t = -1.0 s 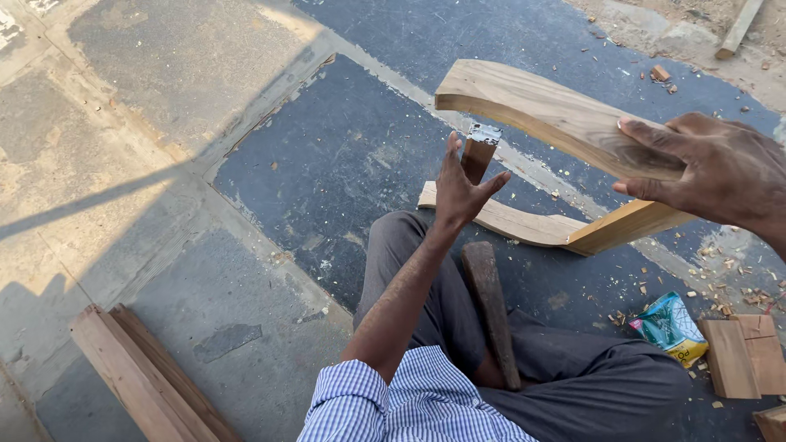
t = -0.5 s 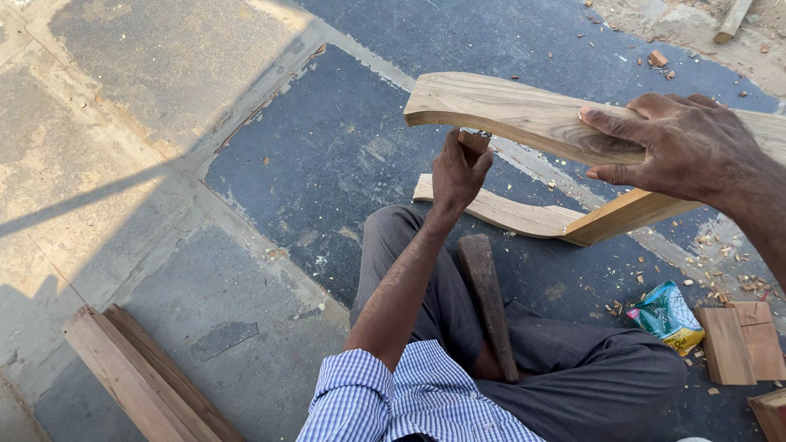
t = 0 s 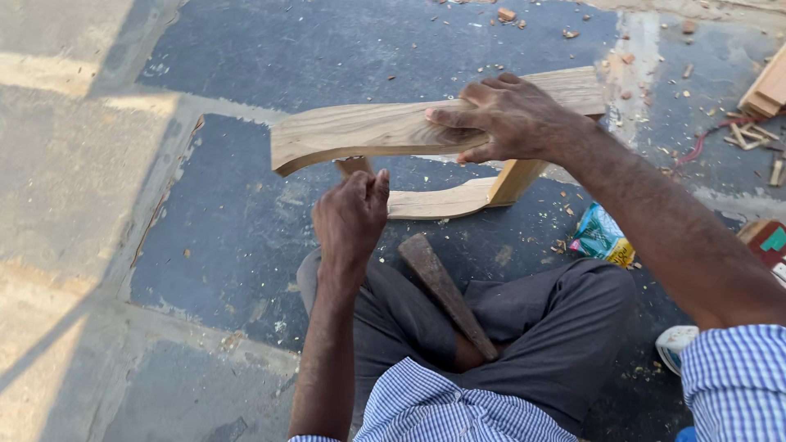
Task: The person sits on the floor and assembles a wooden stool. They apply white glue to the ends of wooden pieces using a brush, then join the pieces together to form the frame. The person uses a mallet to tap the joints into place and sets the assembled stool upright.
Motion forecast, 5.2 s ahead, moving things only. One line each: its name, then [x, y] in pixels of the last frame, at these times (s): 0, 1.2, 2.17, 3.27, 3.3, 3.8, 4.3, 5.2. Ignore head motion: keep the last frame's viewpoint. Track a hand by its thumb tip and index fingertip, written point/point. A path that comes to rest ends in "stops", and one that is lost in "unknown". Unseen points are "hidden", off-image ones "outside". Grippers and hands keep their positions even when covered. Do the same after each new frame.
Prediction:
curved wooden leg with a knot: [436, 125] [434, 130] [441, 131] [437, 126] [437, 126] [424, 125] [492, 128] [583, 132]
wooden frame of one curved leg and two rails: [442, 201] [433, 212] [430, 209] [432, 205] [433, 204] [425, 205] [424, 204] [435, 126]
left hand: [390, 178]/[375, 186] [464, 164]/[451, 97] [465, 174]/[457, 103] [383, 62]/[358, 12] [383, 67]/[356, 19] [418, 226]/[417, 231] [409, 188]/[410, 202] [436, 126]/[421, 116]
right hand: [464, 170]/[432, 120] [497, 156]/[546, 136] [512, 160]/[555, 146] [509, 57]/[519, 36] [510, 56]/[520, 35] [494, 152]/[479, 87] unknown

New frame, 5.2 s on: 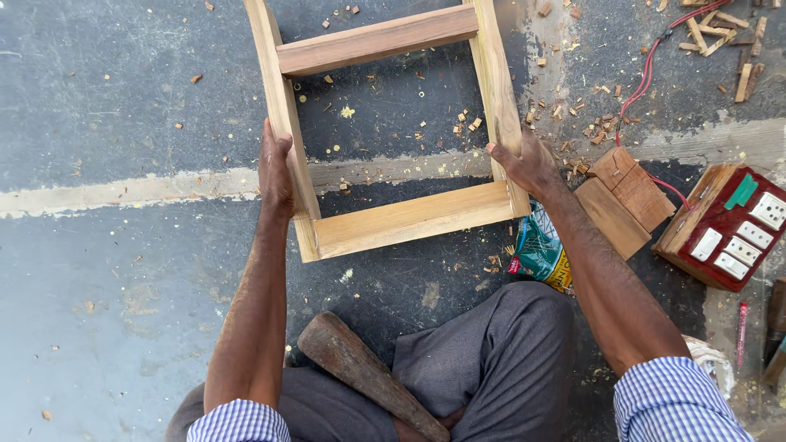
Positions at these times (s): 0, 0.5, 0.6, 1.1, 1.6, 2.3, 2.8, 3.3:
curved wooden leg with a knot: [497, 86] [508, 121] stops
wooden frame of one curved leg and two rails: [287, 129] [301, 161] stops
dark tapered wooden mallet: [366, 374] [366, 374] [357, 366] outside outside outside outside hidden
left hand: [287, 133]/[265, 108] [200, 203]/[153, 175] [162, 287]/[110, 262] [366, 439]/[353, 417] [431, 386]/[408, 340] [272, 358]/[262, 326] outside outside
right hand: [479, 142]/[506, 120] [357, 330]/[383, 273] [335, 361]/[354, 295] [600, 430]/[659, 409] [428, 324]/[451, 287] outside outside outside

